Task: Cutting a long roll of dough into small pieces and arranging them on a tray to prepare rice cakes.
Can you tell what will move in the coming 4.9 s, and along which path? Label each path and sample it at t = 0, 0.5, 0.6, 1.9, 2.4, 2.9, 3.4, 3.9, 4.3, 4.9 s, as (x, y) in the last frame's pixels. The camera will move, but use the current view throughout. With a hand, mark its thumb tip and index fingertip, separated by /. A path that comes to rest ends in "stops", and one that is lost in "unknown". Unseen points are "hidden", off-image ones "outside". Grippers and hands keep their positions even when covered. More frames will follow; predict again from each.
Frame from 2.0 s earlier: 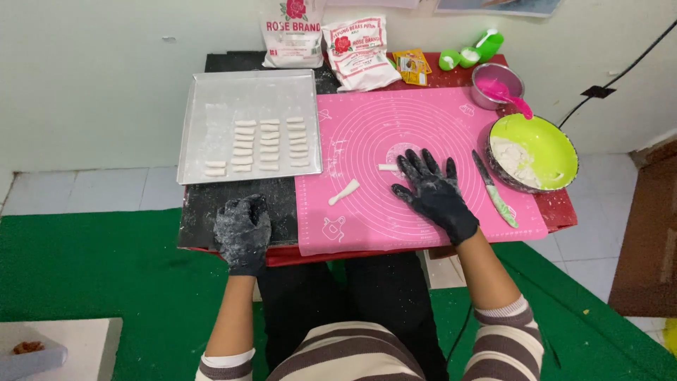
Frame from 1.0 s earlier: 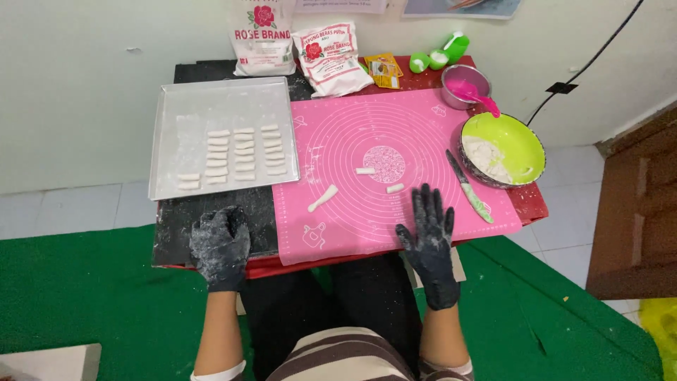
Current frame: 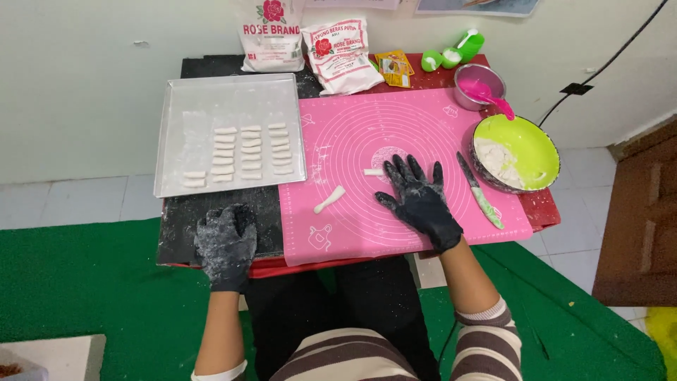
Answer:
short white dough piece: (404, 194) (404, 196) (406, 195) (407, 194) (408, 187) (378, 160) (222, 147) (207, 155) (204, 159) (201, 161)
right hand: (376, 197)/(383, 165) (402, 235)/(412, 196) (400, 234)/(411, 195) (401, 201)/(397, 183) (399, 191)/(400, 179) (375, 155)/(374, 147) (216, 134)/(218, 131) (196, 145)/(204, 143) (201, 149)/(203, 149) (203, 153)/(202, 154)

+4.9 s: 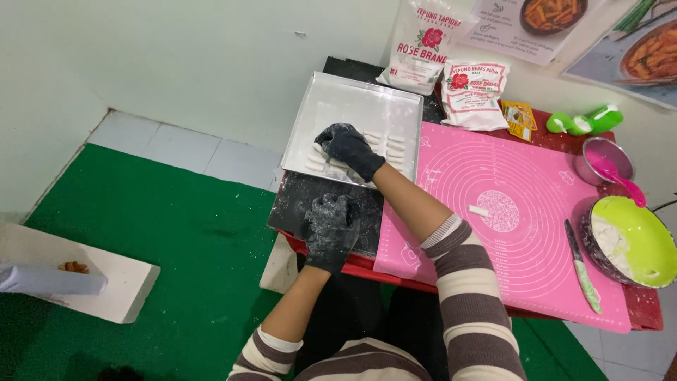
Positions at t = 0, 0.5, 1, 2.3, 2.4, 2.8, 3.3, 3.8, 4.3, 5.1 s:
right hand: (321, 143)/(318, 143) (316, 147)/(315, 148) (321, 147)/(317, 145) (502, 202)/(487, 183) (486, 210)/(481, 194) (484, 217)/(481, 196) (493, 214)/(485, 196) (476, 216)/(467, 202) (483, 228)/(484, 208) (456, 211)/(467, 187)

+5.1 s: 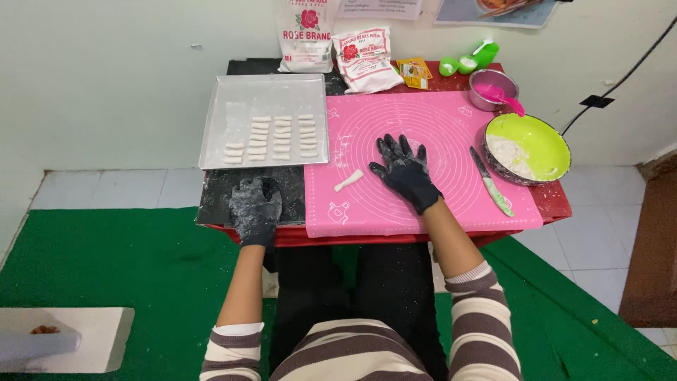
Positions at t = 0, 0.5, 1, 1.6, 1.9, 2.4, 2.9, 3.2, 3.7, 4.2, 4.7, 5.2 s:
short white dough piece: (391, 168) (392, 169) (392, 169) (392, 169) (393, 169) (395, 157) (401, 152) (398, 152) (418, 139) (273, 125) (248, 130) (243, 138)
right hand: (372, 165)/(379, 142) (388, 197)/(402, 163) (386, 186)/(404, 162) (385, 180)/(388, 145) (391, 167)/(393, 137) (397, 160)/(399, 134) (407, 144)/(410, 142) (397, 157)/(404, 147) (418, 132)/(418, 132) (280, 134)/(274, 116) (242, 126)/(243, 121) (241, 132)/(238, 131)

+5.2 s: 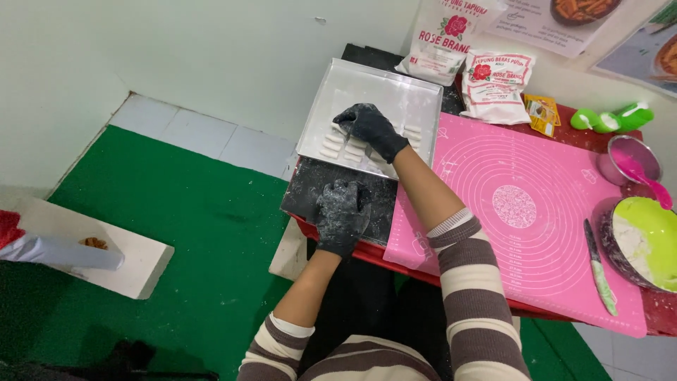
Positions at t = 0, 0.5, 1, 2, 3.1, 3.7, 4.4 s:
irregular white dough scrap: (435, 211) (435, 211) (435, 211) (435, 211) (464, 187) (446, 201) (509, 192)
right hand: (339, 122)/(335, 119) (336, 126)/(333, 122) (337, 126)/(335, 124) (443, 219)/(442, 196) (467, 184)/(469, 180) (439, 206)/(443, 192) (516, 190)/(519, 182)

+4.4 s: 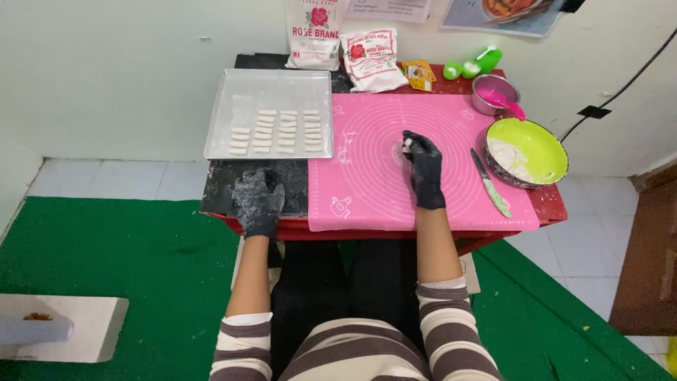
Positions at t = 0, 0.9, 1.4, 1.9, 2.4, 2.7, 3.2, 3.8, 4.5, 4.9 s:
irregular white dough scrap: (407, 144) (433, 147) (430, 145) (427, 142) (428, 146) (422, 149) (428, 151) (440, 164) hidden hidden
right hand: (408, 139)/(409, 132) (442, 142)/(437, 135) (432, 141)/(432, 133) (426, 140)/(427, 132) (433, 138)/(428, 132) (426, 140)/(427, 134) (435, 140)/(430, 138) (458, 143)/(438, 160) (465, 148)/(443, 167) (463, 149)/(442, 166)

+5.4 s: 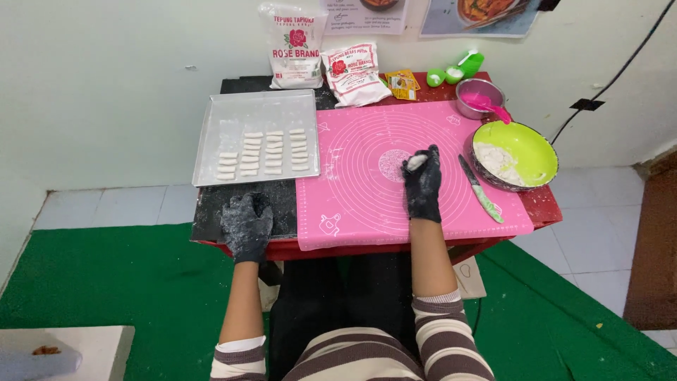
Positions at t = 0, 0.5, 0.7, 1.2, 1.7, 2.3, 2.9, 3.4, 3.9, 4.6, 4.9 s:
irregular white dough scrap: (416, 162) (405, 150) (405, 150) (409, 149) (402, 149) (394, 150) (394, 150) (389, 153) (395, 119) (381, 158) (386, 162)
right hand: (430, 147)/(422, 154) (419, 145)/(413, 142) (408, 150)/(412, 141) (407, 145)/(416, 139) (409, 130)/(399, 118) (405, 145)/(397, 137) (402, 137)/(398, 128) (389, 156)/(390, 146) (399, 124)/(398, 113) (392, 164)/(383, 154) (401, 170)/(389, 161)

